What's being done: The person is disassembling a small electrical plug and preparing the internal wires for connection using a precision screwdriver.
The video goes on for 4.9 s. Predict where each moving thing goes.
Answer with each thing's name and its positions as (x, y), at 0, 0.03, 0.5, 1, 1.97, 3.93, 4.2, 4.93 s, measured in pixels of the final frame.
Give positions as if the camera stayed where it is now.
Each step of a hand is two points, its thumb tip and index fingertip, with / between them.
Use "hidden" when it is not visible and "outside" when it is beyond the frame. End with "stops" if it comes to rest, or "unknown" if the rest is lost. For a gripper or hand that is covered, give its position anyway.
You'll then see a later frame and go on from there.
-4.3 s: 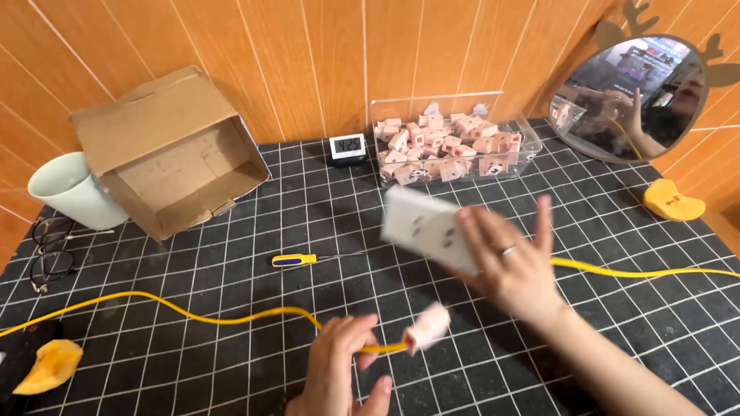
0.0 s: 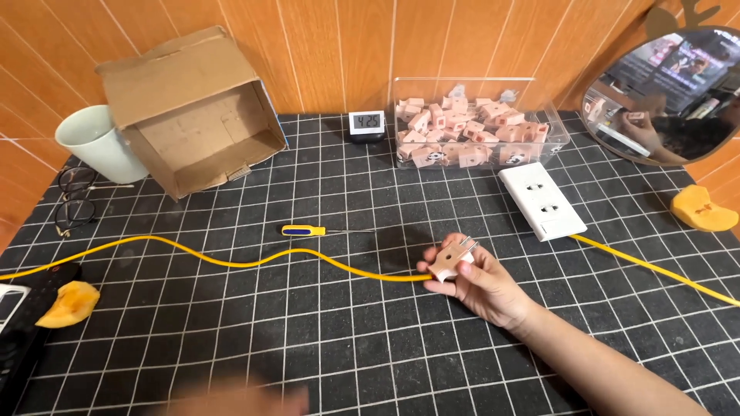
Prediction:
yellow screwdriver: (314, 230) (314, 230) (324, 222) (366, 258) hidden hidden hidden hidden
yellow plug cable: (214, 261) (214, 261) (204, 255) (233, 265) (245, 265) stops
right hand: (458, 261)/(441, 244) (460, 263)/(442, 246) (467, 243)/(437, 225) (459, 247)/(437, 233) (456, 246)/(434, 231) stops

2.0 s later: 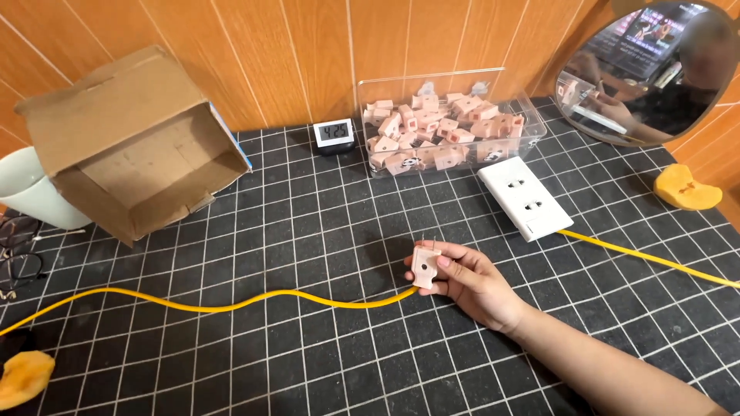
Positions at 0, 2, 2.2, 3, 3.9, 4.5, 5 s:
right hand: (438, 258)/(414, 242) (437, 258)/(414, 241) (438, 258)/(414, 241) (435, 255)/(412, 240) (441, 253)/(416, 242) (442, 256)/(416, 241) (430, 273)/(416, 247)

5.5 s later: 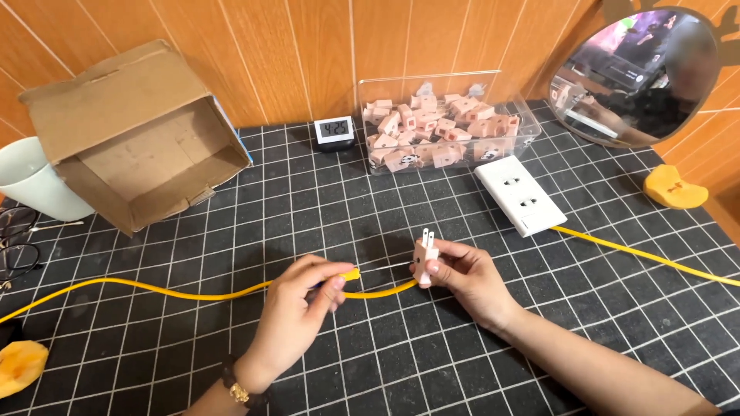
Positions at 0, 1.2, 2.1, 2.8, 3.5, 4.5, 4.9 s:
yellow plug cable: (208, 297) (205, 295) (207, 293) (211, 293) (206, 294) (192, 295) (184, 297)
right hand: (430, 268)/(421, 243) (429, 277)/(424, 248) (429, 275)/(425, 246) (429, 275)/(426, 247) (425, 276)/(420, 249) (422, 275)/(415, 258) (422, 273)/(413, 259)

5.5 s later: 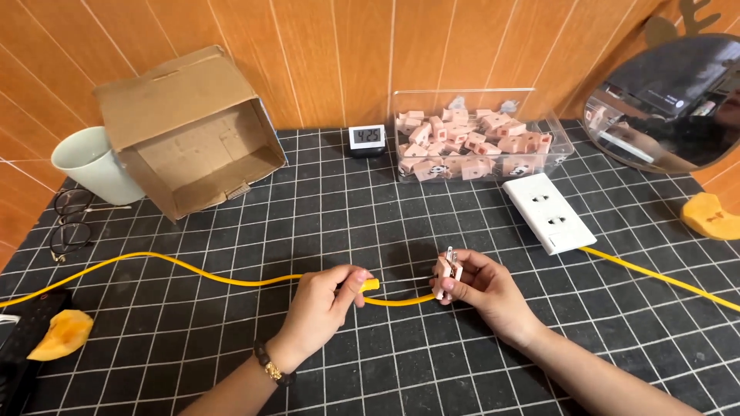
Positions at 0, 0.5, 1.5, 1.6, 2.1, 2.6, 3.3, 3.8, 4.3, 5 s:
yellow screwdriver: (369, 284) (369, 279) (388, 310) (383, 326) (381, 326) (378, 323) (379, 327) (381, 329) (380, 329) (381, 342)
yellow plug cable: (220, 278) (220, 278) (231, 279) stops
pink plug casing with screw hole: (444, 277) (445, 277) (446, 273) (446, 275) (495, 261) (502, 258) (514, 255) stops
hollow pink plug casing half: (457, 275) (459, 273) (466, 283) (467, 286) (488, 237) (483, 239) (499, 236) stops
left hand: (365, 277)/(374, 277) (375, 289)/(380, 269) (397, 317)/(399, 295) (397, 322)/(397, 305) (394, 312)/(392, 309) (390, 307)/(389, 303) (391, 309)/(391, 306) (390, 310)/(391, 311) (392, 308)/(391, 308) (391, 316)/(390, 320)
right hand: (444, 284)/(439, 264) (443, 282)/(440, 268) (450, 265)/(437, 257) (450, 267)/(436, 258) (476, 242)/(476, 224) (470, 253)/(480, 218) (425, 307)/(422, 251) (463, 263)/(443, 262) (460, 271)/(441, 253) (452, 282)/(446, 262)

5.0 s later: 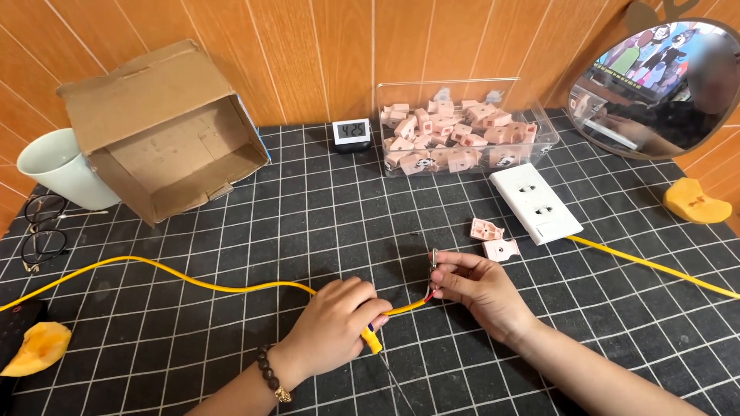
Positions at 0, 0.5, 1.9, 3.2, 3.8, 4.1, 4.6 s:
yellow screwdriver: (371, 341) (354, 276) (367, 291) (379, 327) (378, 329) (375, 339) (363, 286)
metal plug prong: (434, 261) (440, 251) (436, 258) (437, 257) (435, 255) (427, 246) (427, 246)
metal plug prong: hidden (447, 255) (440, 269) stops
left hand: (381, 314)/(379, 318) (371, 297)/(360, 260) (358, 292)/(368, 281) (377, 313)/(382, 308) (379, 316)/(383, 310) (388, 324)/(388, 311) (367, 293)/(367, 274)
right hand: (441, 277)/(435, 257) (446, 270)/(445, 237) (450, 275)/(446, 266) (452, 272)/(448, 268) (450, 264)/(437, 251) (451, 269)/(435, 268) (453, 266)/(444, 255)

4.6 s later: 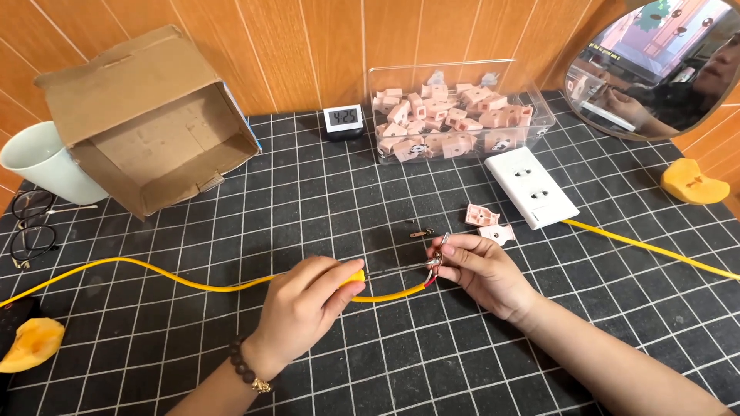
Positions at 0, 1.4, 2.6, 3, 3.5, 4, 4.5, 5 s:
yellow screwdriver: (356, 275) (362, 277) (359, 309) (341, 275) (350, 301) (365, 340) (361, 330) (359, 331)
yellow plug cable: (214, 289) (220, 288) (217, 277) (209, 254) (208, 228) stops
pink plug casing with screw hole: (497, 235) (497, 235) (497, 235) (497, 235) (497, 235) (497, 235) (487, 237) (477, 249)
metal plug prong: (439, 253) (439, 257) (443, 250) (439, 259) (423, 280) (398, 312) stops
left hand: (360, 282)/(360, 263) (356, 287)/(371, 263) (368, 291)/(364, 287) (352, 267)/(349, 246) (354, 286)/(378, 264) (379, 312)/(395, 312) (366, 307)/(390, 308) (364, 304)/(387, 304)
right hand: (448, 253)/(439, 243) (443, 257)/(437, 250) (453, 248)/(447, 240) (446, 251)/(443, 249) (426, 285)/(419, 276) (423, 299)/(419, 285) (483, 251)/(494, 203) (476, 258)/(472, 247)

